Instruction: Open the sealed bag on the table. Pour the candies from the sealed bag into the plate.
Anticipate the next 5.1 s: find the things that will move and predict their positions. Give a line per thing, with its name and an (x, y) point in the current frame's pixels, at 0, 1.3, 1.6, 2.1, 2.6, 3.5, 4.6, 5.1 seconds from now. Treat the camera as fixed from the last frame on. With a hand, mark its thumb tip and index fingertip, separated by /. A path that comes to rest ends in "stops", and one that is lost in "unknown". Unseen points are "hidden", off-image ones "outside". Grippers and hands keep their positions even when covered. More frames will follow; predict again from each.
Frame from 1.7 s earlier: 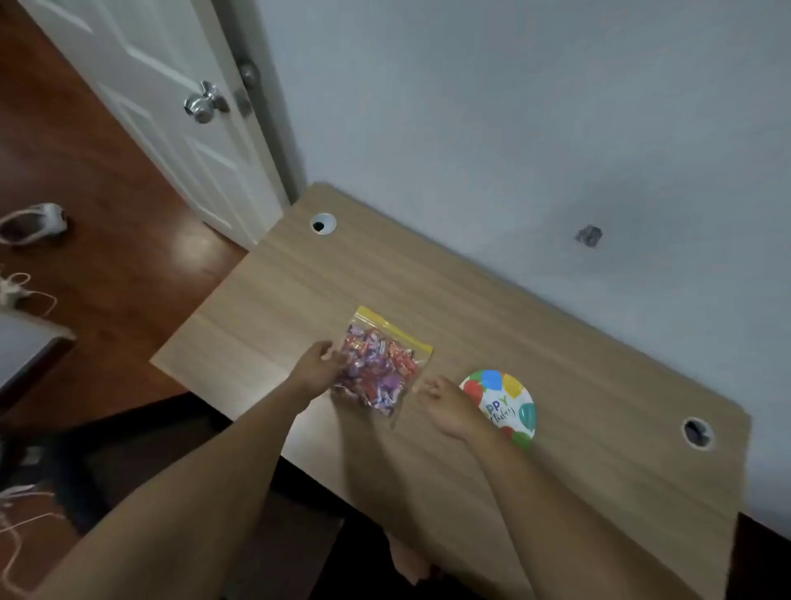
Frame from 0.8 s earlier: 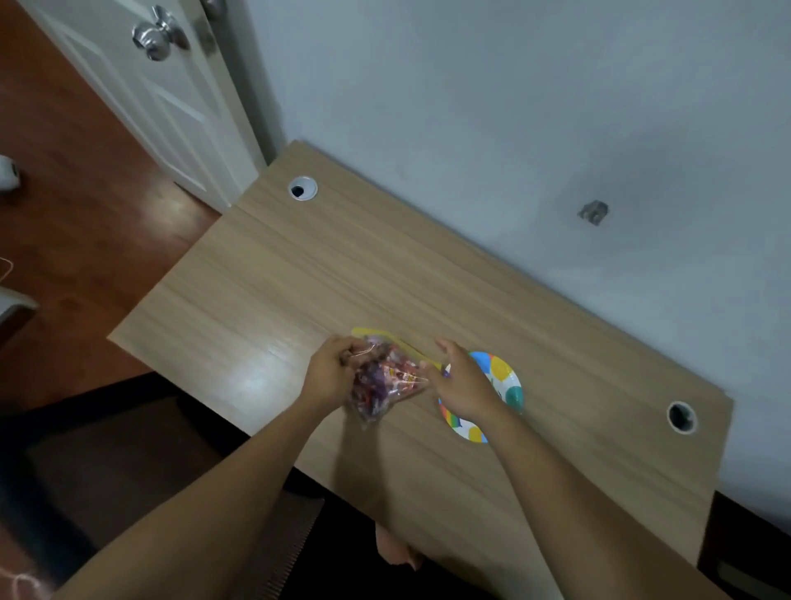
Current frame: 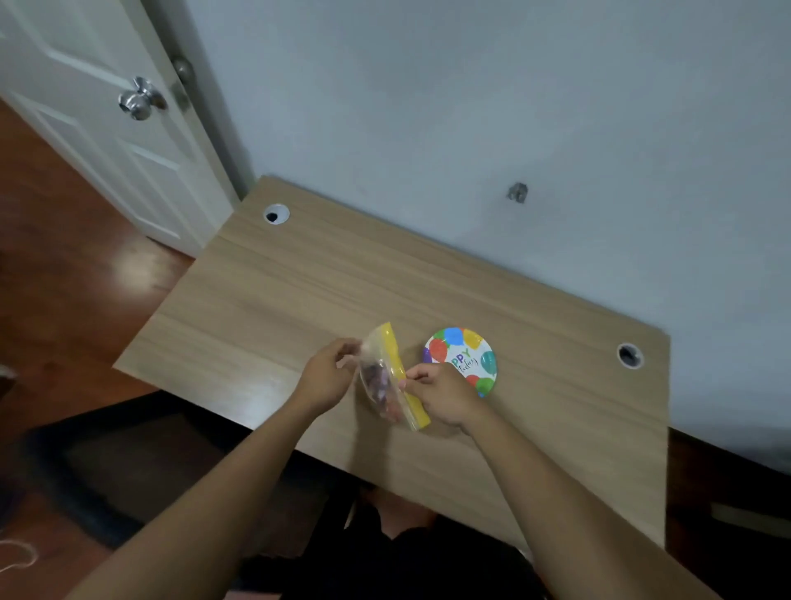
clear zip bag with yellow seal: (389, 379) (390, 404) (387, 393) (406, 403) (416, 389) (470, 377) (465, 406) (465, 407)
bunch of wrapped candies: (383, 387) (375, 446) (383, 388) (406, 403) (429, 391) (469, 402) (461, 415) (461, 415)
left hand: (352, 363)/(360, 349) (383, 384)/(392, 392) (346, 365)/(342, 372) (349, 383)/(347, 395) (349, 386)/(355, 375) (441, 377)/(455, 378) (444, 388)/(443, 398) (447, 386)/(443, 404)
right hand: (401, 384)/(402, 390) (403, 384)/(409, 406) (441, 380)/(445, 400) (463, 369)/(466, 365) (450, 369)/(462, 378) (530, 364)/(482, 376) (472, 392)/(463, 403) (474, 394)/(466, 390)

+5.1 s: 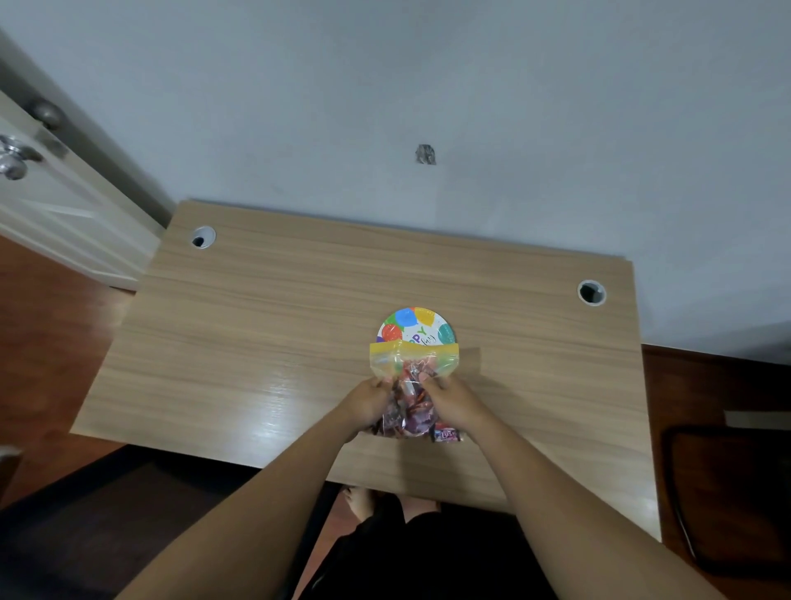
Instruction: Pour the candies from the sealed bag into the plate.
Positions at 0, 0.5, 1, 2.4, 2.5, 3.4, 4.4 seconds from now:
bunch of wrapped candies: (414, 398) (413, 397) (414, 397) (415, 381) (416, 381) (416, 348) (417, 339)
left hand: (392, 373)/(398, 390) (396, 370)/(402, 389) (399, 380)/(402, 391) (403, 382)/(407, 387) (404, 382)/(407, 389) (406, 391)/(403, 404) (409, 401)/(405, 396)
right hand: (422, 375)/(418, 372) (421, 373)/(416, 373) (421, 378)/(416, 385) (423, 379)/(417, 388) (423, 380)/(421, 395) (426, 386)/(425, 397) (428, 390)/(435, 397)

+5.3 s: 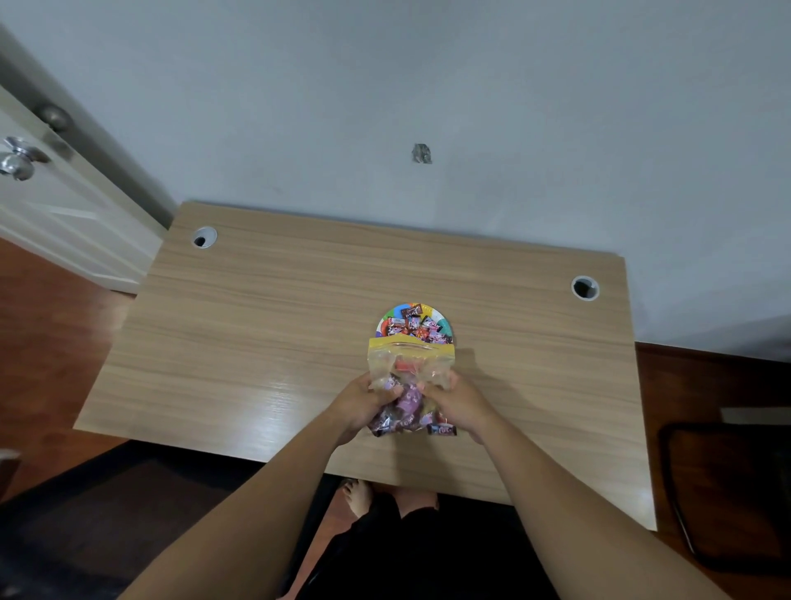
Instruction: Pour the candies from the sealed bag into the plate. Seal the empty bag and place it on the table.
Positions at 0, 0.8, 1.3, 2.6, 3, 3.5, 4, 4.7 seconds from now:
clear zip bag with yellow seal: (412, 386) (408, 391) (404, 393) (307, 404) (292, 404) (264, 407) (256, 402) (254, 404)
left hand: (403, 390)/(402, 380) (405, 386)/(405, 386) (390, 372)/(396, 388) (265, 407)/(264, 400) (251, 395)/(252, 398) (251, 384)/(245, 385) (242, 378)/(240, 375) (240, 375)/(238, 380)
right hand: (419, 385)/(421, 372) (410, 388)/(416, 375) (415, 380)/(417, 390) (339, 397)/(337, 393) (323, 399)/(335, 393) (255, 390)/(273, 392) (245, 380)/(258, 381) (244, 379)/(258, 380)

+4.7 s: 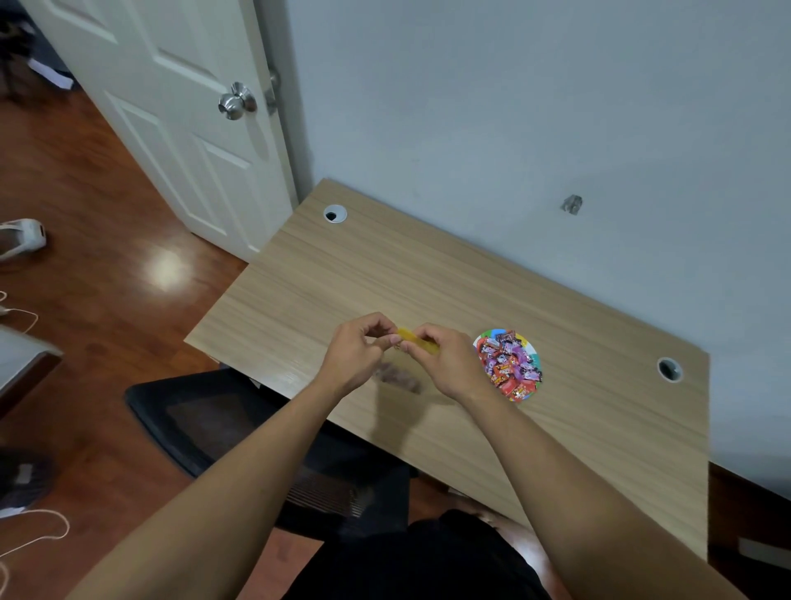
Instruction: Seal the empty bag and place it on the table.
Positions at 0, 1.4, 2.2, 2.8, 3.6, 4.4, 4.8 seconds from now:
clear zip bag with yellow seal: (403, 367) (406, 368) (410, 369) (408, 370) (398, 349) (380, 341) (379, 342)
left hand: (397, 338)/(396, 342) (398, 338)/(393, 340) (391, 334)/(393, 339) (406, 347)/(402, 344) (374, 304)/(369, 309) (339, 296)/(336, 299) (338, 300)/(336, 304)
right hand: (403, 343)/(411, 348) (405, 344)/(407, 349) (401, 342)/(411, 350) (409, 349)/(413, 359) (409, 345)/(416, 354) (418, 354)/(425, 363) (418, 356)/(430, 370)

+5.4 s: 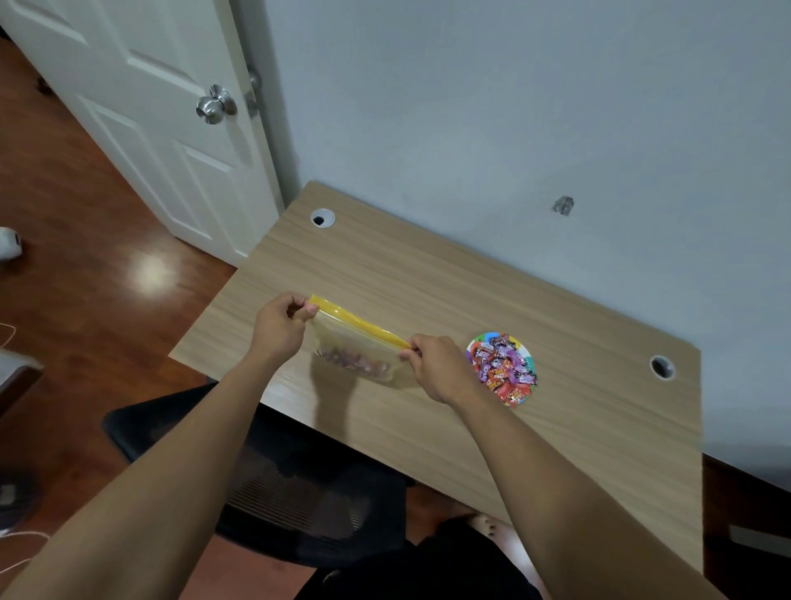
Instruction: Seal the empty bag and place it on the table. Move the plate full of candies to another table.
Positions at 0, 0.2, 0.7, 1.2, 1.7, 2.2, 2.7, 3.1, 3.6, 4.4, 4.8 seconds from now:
clear zip bag with yellow seal: (357, 343) (357, 331) (364, 316) (374, 304) stops
colorful birthday paper plate: (501, 369) (501, 369) (501, 369) (501, 369) (501, 369) (501, 369) (503, 365) (499, 372) (508, 370) (618, 435) (744, 596)
bunch of wrapped candies: (502, 369) (502, 369) (502, 369) (502, 369) (502, 369) (502, 369) (503, 364) (499, 371) (508, 368) (621, 435) outside
left hand: (312, 307)/(310, 312) (311, 294)/(311, 298) (330, 282)/(326, 270) (440, 322)/(436, 307) (496, 404)/(480, 342) (501, 389)/(471, 337) (469, 347)/(468, 354) (467, 361)/(466, 366) (470, 357)/(468, 363) (573, 399)/(573, 406) (687, 542)/(685, 550)
right hand: (401, 351)/(411, 361) (401, 338)/(407, 350) (481, 345)/(478, 340) (546, 393)/(552, 381) (522, 396)/(531, 371) (520, 381)/(534, 360) (543, 378)/(536, 377) (533, 386)/(530, 385) (545, 387)/(543, 387) (668, 481)/(661, 478) outside

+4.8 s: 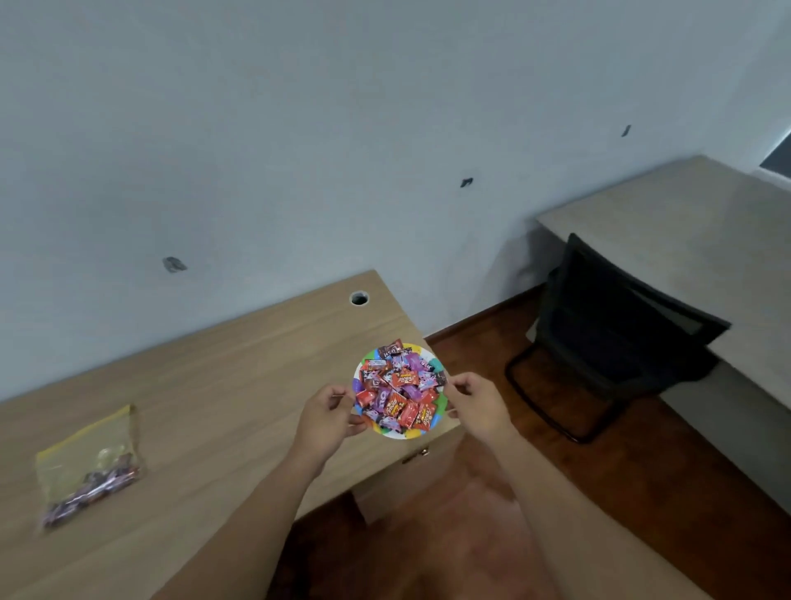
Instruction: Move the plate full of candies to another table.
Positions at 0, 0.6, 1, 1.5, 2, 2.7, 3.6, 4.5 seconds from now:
colorful birthday paper plate: (399, 391) (628, 441) (779, 481) outside outside outside outside outside
bunch of wrapped candies: (399, 390) (632, 440) (784, 483) outside outside outside outside outside
left hand: (351, 396)/(356, 401) (579, 421)/(579, 424) (728, 443)/(724, 446) outside outside outside outside outside
right hand: (446, 385)/(444, 390) (698, 455)/(696, 462) outside outside outside outside outside outside

